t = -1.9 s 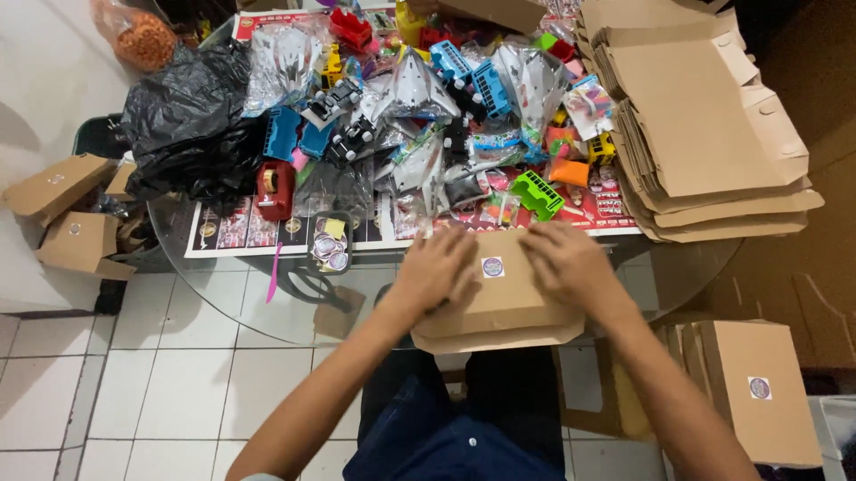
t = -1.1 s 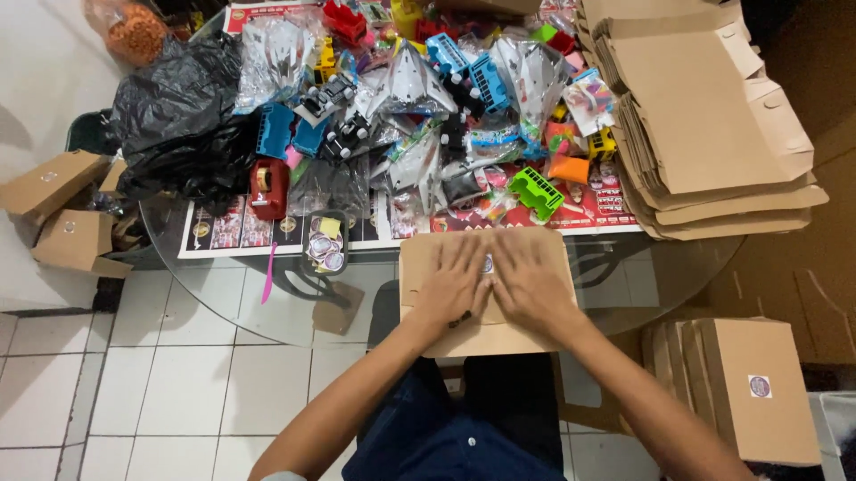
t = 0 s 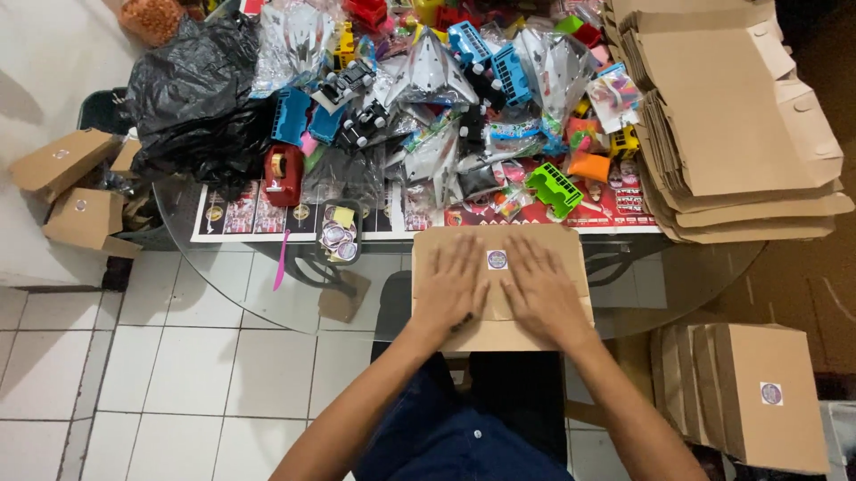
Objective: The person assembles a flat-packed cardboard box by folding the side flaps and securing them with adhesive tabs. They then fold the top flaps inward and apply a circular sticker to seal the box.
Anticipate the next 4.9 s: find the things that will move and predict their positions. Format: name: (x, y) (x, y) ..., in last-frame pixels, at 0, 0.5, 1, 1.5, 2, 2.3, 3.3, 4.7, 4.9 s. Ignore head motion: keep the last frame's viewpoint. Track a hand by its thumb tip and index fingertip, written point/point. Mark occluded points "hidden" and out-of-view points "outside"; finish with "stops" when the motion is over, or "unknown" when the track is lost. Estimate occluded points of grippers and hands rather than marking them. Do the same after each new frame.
brown cardboard box with round sticker: (499, 289) (498, 287) (500, 300) (504, 250) (504, 241) (506, 241) (502, 244) (490, 246) (490, 249)
left hand: (488, 281)/(481, 239) (468, 338)/(461, 266) (465, 316)/(458, 278) (476, 339)/(483, 326) (483, 307)/(486, 288) (498, 353)/(493, 308) (479, 335)/(463, 283) (541, 306)/(550, 272) (523, 311)/(535, 289)
right hand: (502, 284)/(502, 244) (520, 332)/(521, 273) (544, 262)/(542, 226) (528, 192)/(535, 150) (516, 314)/(517, 310) (499, 331)/(493, 308) (567, 301)/(584, 304) (503, 353)/(530, 320) (498, 349)/(540, 306)

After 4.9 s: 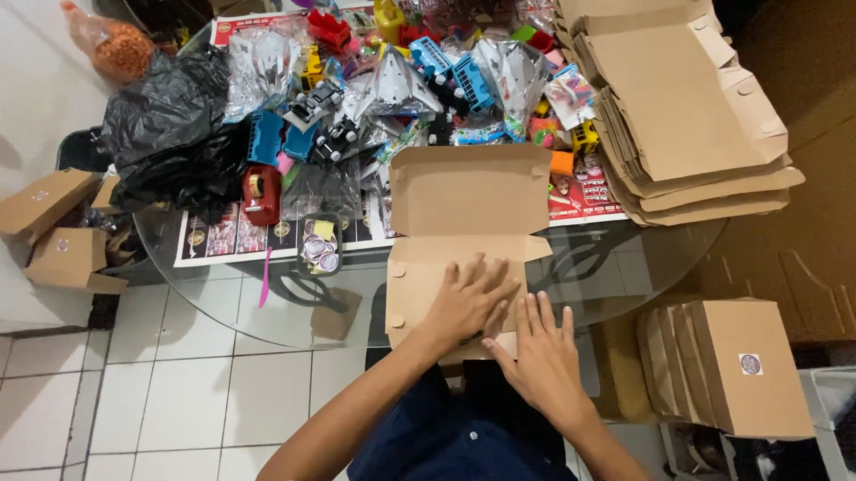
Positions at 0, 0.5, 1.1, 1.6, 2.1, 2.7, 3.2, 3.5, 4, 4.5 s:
left hand: (506, 303)/(516, 281) (404, 309)/(378, 296) (442, 310)/(443, 296) (444, 340)/(432, 308) (418, 291)/(414, 265) (427, 245)/(421, 240) (438, 260)/(427, 253) (440, 264)/(426, 256) (434, 279)/(425, 252) (417, 267)/(402, 230)
right hand: (485, 343)/(522, 298) (447, 322)/(470, 272) (460, 291)/(459, 263) (439, 297)/(425, 268) (446, 315)/(439, 273) (517, 256)/(524, 238) (500, 270)/(515, 255) (505, 267)/(514, 254) (512, 277)/(518, 264) (525, 243)/(532, 234)

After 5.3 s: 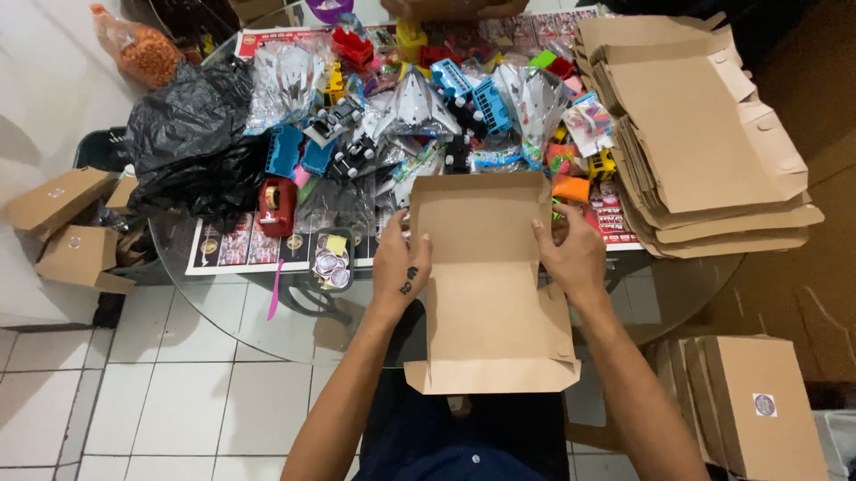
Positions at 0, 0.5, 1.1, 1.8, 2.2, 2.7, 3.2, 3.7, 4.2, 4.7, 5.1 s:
brown cardboard box with round sticker: (483, 277) (483, 282) (483, 282) (472, 264) (474, 266) (470, 264) (463, 266) (458, 265) (453, 263) stops
left hand: (425, 235)/(408, 210) (411, 282)/(394, 268) (419, 341)/(405, 317) (445, 351)/(429, 348) (405, 374)/(408, 343) (425, 376)/(426, 343) (519, 381)/(513, 334) (517, 335)/(511, 340) (524, 334)/(515, 335) (510, 315)/(512, 324) (519, 316)/(516, 322)
right hand: (533, 225)/(551, 210) (578, 280)/(577, 282) (575, 338)/(580, 310) (542, 349)/(543, 335) (553, 357)/(555, 323) (552, 320)/(554, 301) (546, 316)/(534, 317) (543, 312)/(534, 329) (543, 339)/(535, 342) (536, 313)/(530, 313) (531, 311)/(527, 312)

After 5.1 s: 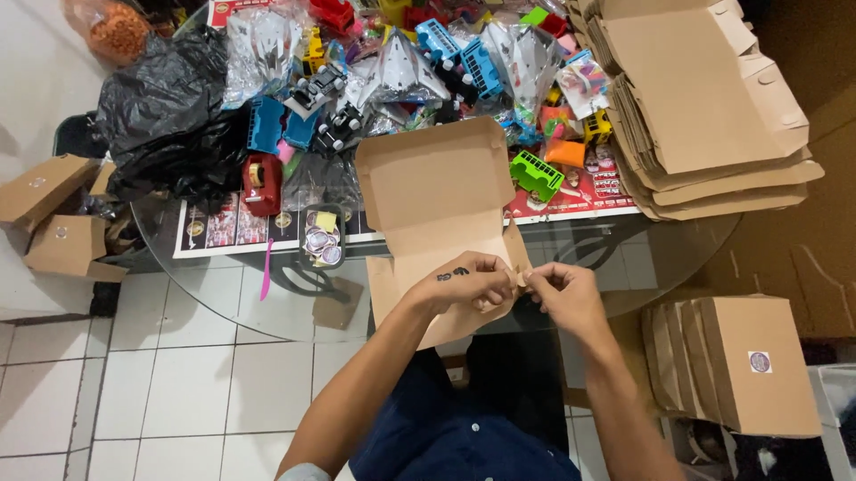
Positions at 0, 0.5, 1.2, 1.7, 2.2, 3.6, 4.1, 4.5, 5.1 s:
brown cardboard box with round sticker: (443, 230) (439, 228) (440, 223) (442, 222) (448, 233) (467, 202) (467, 201) (468, 202) (461, 205)
left hand: (515, 283)/(513, 289) (514, 282)/(514, 283) (523, 276)/(519, 278) (469, 282)/(459, 274) (393, 305)/(396, 326) (430, 291)/(428, 271) (428, 290)/(426, 270) (438, 291)/(429, 275) (431, 294)/(426, 289)
right hand: (527, 278)/(523, 279) (532, 282)/(526, 281) (530, 280)/(531, 285) (534, 277)/(551, 303) (540, 271)/(556, 289) (447, 287)/(440, 296) (446, 280)/(440, 291) (441, 290)/(432, 285) (438, 302)/(432, 279)

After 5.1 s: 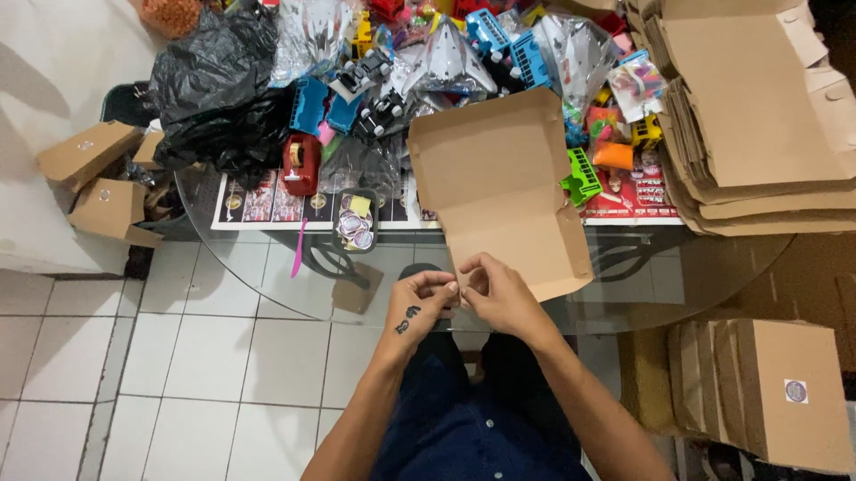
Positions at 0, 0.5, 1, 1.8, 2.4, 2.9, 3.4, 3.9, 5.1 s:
brown cardboard box with round sticker: (499, 200) (499, 212) (504, 218) (509, 220) (513, 225) (513, 226) (514, 225) (514, 225) (507, 222)
left hand: (460, 287)/(455, 281) (448, 261)/(437, 257) (445, 222)/(444, 242) (452, 249)/(439, 260) (449, 249)/(456, 260) (449, 252)/(456, 263) (448, 251)/(457, 257) (459, 250)/(456, 253) (449, 233)/(444, 240)
right hand: (466, 295)/(461, 272) (460, 308)/(467, 315) (436, 287)/(463, 281) (440, 226)/(460, 246) (461, 250)/(456, 247) (465, 252)/(460, 248) (470, 241)/(460, 244) (459, 251)/(456, 253) (446, 254)/(457, 274)

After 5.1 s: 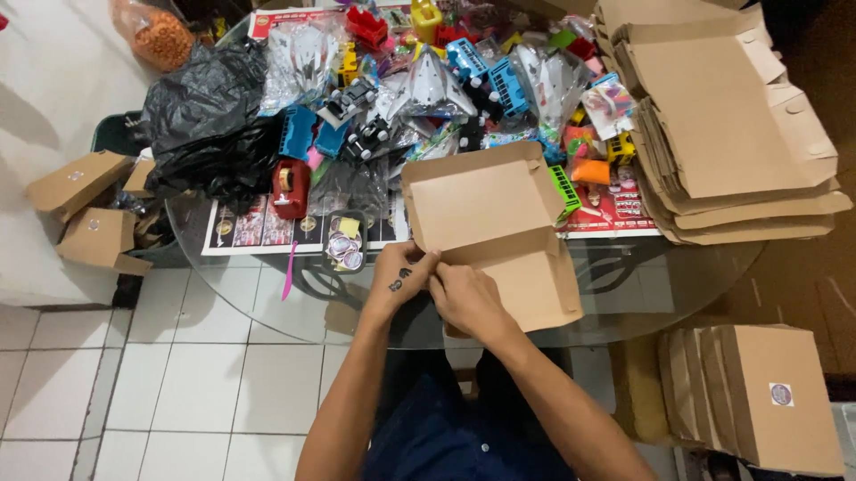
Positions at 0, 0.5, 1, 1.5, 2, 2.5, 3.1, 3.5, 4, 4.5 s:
brown cardboard box with round sticker: (491, 238) (492, 240) (478, 242) (469, 240) (466, 242) (471, 238) (474, 239) (474, 238) (474, 247) (472, 246)
left hand: (435, 251)/(430, 258) (425, 242)/(427, 241) (493, 278)/(491, 254) (536, 277)/(530, 292) (528, 268)/(521, 275) (540, 279)/(535, 273) (521, 256)/(512, 252) (533, 249)/(531, 255) (529, 270)/(529, 278) (529, 263)/(532, 269)
right hand: (433, 271)/(444, 290) (545, 258)/(550, 245) (543, 246)/(542, 251) (540, 245)/(537, 254) (532, 258)/(534, 255) (542, 248)/(538, 248) (531, 267)/(546, 248) (547, 273)/(543, 271) stops

